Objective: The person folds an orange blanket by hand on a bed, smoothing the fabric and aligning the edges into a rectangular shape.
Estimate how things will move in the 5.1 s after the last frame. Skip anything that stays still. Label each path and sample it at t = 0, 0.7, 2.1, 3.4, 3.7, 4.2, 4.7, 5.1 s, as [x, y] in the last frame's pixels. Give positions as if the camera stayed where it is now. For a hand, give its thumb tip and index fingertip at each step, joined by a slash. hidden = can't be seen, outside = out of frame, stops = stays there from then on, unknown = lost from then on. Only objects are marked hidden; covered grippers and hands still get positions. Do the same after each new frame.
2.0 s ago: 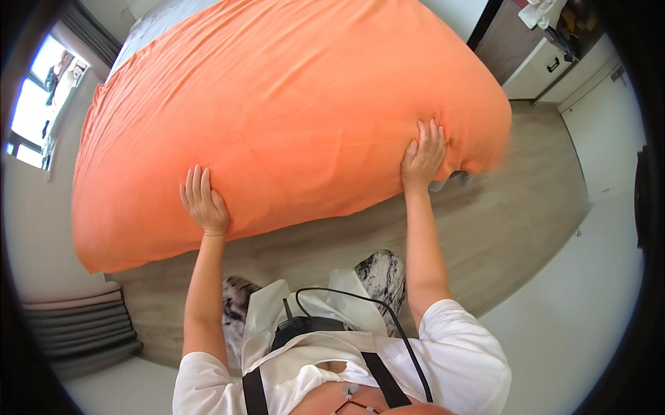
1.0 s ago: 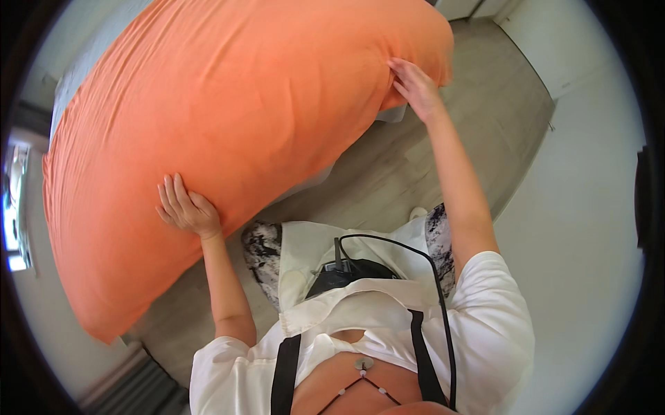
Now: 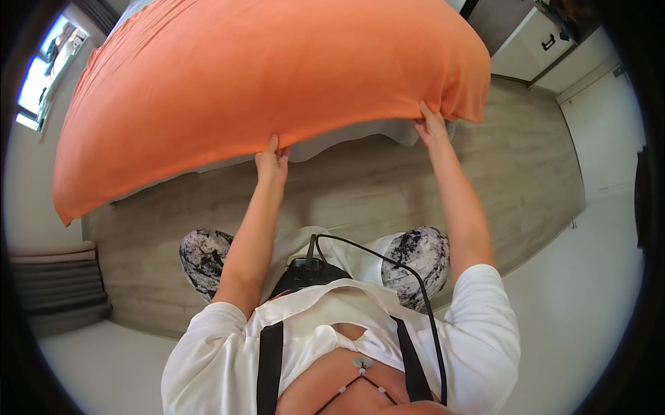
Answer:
orange blanket: [265, 62] [292, 52] [263, 51] outside outside outside outside outside
left hand: [274, 135]/[270, 132] [310, 129]/[309, 121] [176, 136]/[173, 125] [140, 126]/[147, 125] [102, 123]/[115, 117] [82, 75]/[95, 78] [123, 54]/[126, 63] [108, 19]/[116, 25]
right hand: [421, 104]/[422, 98] [491, 103]/[482, 98] [522, 104]/[511, 97] [574, 82]/[561, 57] [562, 79]/[548, 68] [566, 84]/[551, 74] [548, 22]/[534, 22] outside

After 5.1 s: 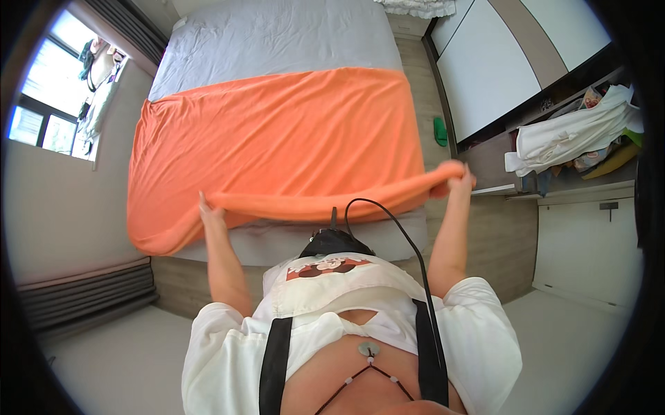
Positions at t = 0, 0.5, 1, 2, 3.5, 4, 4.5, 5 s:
orange blanket: [286, 150] [328, 145] [302, 218] [271, 345] [280, 298] [266, 276] [320, 175] [210, 163]
left hand: [201, 193]/[206, 193] [113, 210]/[118, 198] [169, 269]/[166, 260] [160, 332]/[147, 316] [132, 292]/[126, 275] [137, 263]/[135, 253] [172, 134]/[173, 136] [301, 145]/[301, 143]
right hand: [467, 163]/[459, 160] [565, 173]/[561, 155] [511, 246]/[508, 235] [487, 366]/[492, 355] [516, 327]/[522, 320] [491, 328]/[496, 322] [489, 193]/[492, 191] [430, 176]/[431, 176]

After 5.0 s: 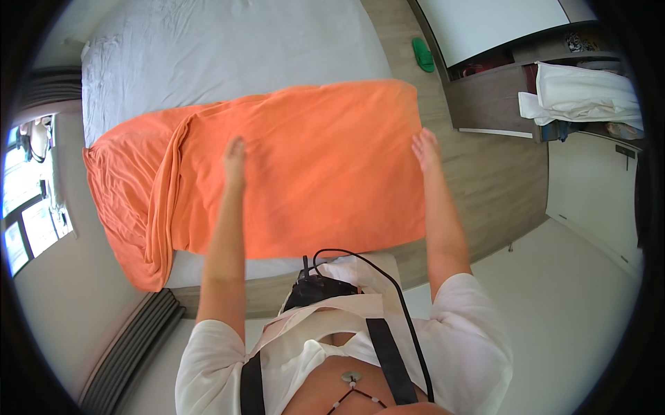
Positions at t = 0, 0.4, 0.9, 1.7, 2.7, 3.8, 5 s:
orange blanket: [275, 174] [275, 174] [275, 174] [275, 174] [275, 174] [275, 174] [126, 190]
left hand: [239, 148]/[240, 141] [292, 194]/[294, 190] [229, 273]/[230, 266] [172, 339]/[171, 335] [106, 311]/[106, 307] [69, 221]/[71, 220] [101, 138]/[106, 146]
right hand: [424, 135]/[424, 131] [407, 214]/[405, 212] [366, 160]/[364, 153] [161, 304]/[161, 301] [131, 283]/[130, 282] [111, 245]/[111, 243] [111, 196]/[109, 194]

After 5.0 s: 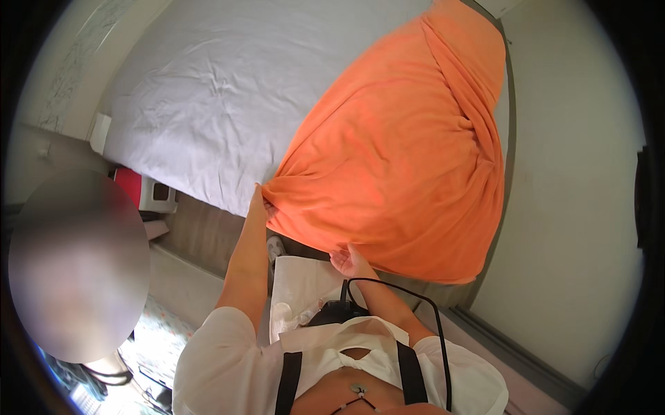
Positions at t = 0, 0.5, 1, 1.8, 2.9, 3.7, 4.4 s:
orange blanket: [400, 156] [382, 163] [387, 165] [393, 166] [400, 157] [398, 153] [399, 164]
left hand: [257, 185]/[271, 195] [229, 215]/[239, 205] [211, 227]/[216, 221] [217, 213]/[223, 208] [453, 233]/[450, 233] [447, 246]/[446, 246] [441, 230]/[440, 230]
right hand: [349, 241]/[340, 246] [338, 261]/[340, 258] [338, 268]/[335, 272] [369, 270]/[366, 270] [457, 262]/[453, 262] [455, 261]/[459, 263] [472, 242]/[468, 240]

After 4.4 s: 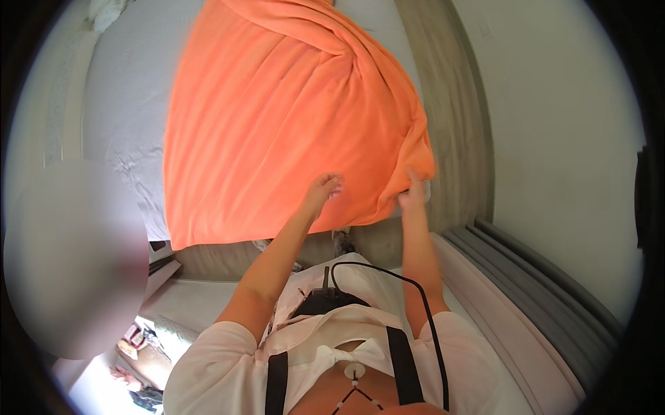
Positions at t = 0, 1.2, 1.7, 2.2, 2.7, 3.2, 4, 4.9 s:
orange blanket: [291, 119] [209, 147] [209, 157] [191, 178] [217, 155] [227, 144] [162, 199] [220, 207]
left hand: [335, 178]/[339, 176] [185, 242]/[190, 238] [184, 211]/[189, 210] [136, 255]/[142, 243] [176, 236]/[184, 230] [191, 237]/[192, 234] [128, 255]/[131, 243] [174, 279]/[174, 272]
right hand: [407, 169]/[409, 165] [243, 235]/[247, 230] [250, 235]/[249, 239] [266, 222]/[261, 213] [304, 230]/[298, 224] [313, 228]/[315, 226] [267, 296]/[280, 275] [333, 302]/[341, 297]

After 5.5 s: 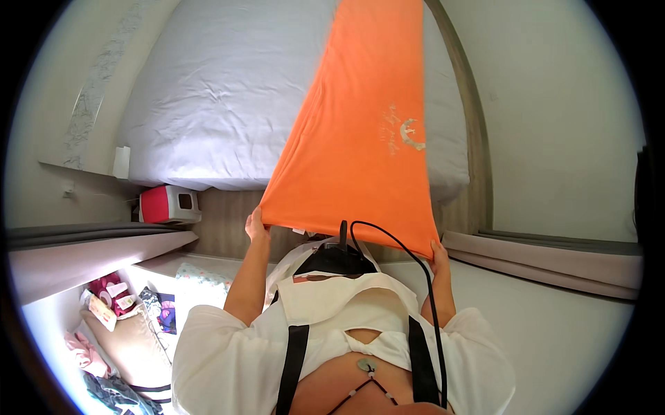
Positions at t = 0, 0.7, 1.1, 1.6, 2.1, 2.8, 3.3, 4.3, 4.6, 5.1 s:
orange blanket: [359, 124] [375, 111] [355, 131] [346, 133] [352, 114] [371, 83] [371, 62] [362, 83] stops
left hand: [258, 207]/[259, 208] [238, 155]/[251, 137] [245, 206]/[251, 200] [240, 232]/[243, 231] [249, 199]/[253, 197] [274, 76]/[276, 79] [304, 30]/[305, 37] [299, 125]/[294, 120] [314, 123]/[311, 117] [315, 121]/[308, 113]
right hand: [433, 239]/[430, 237] [491, 212]/[484, 198] [432, 243]/[429, 240] [405, 263]/[406, 269] [417, 227]/[414, 231] [457, 145]/[454, 143] [451, 82]/[449, 82] [406, 157]/[409, 160] [410, 155]/[410, 157] [406, 161]/[408, 159]

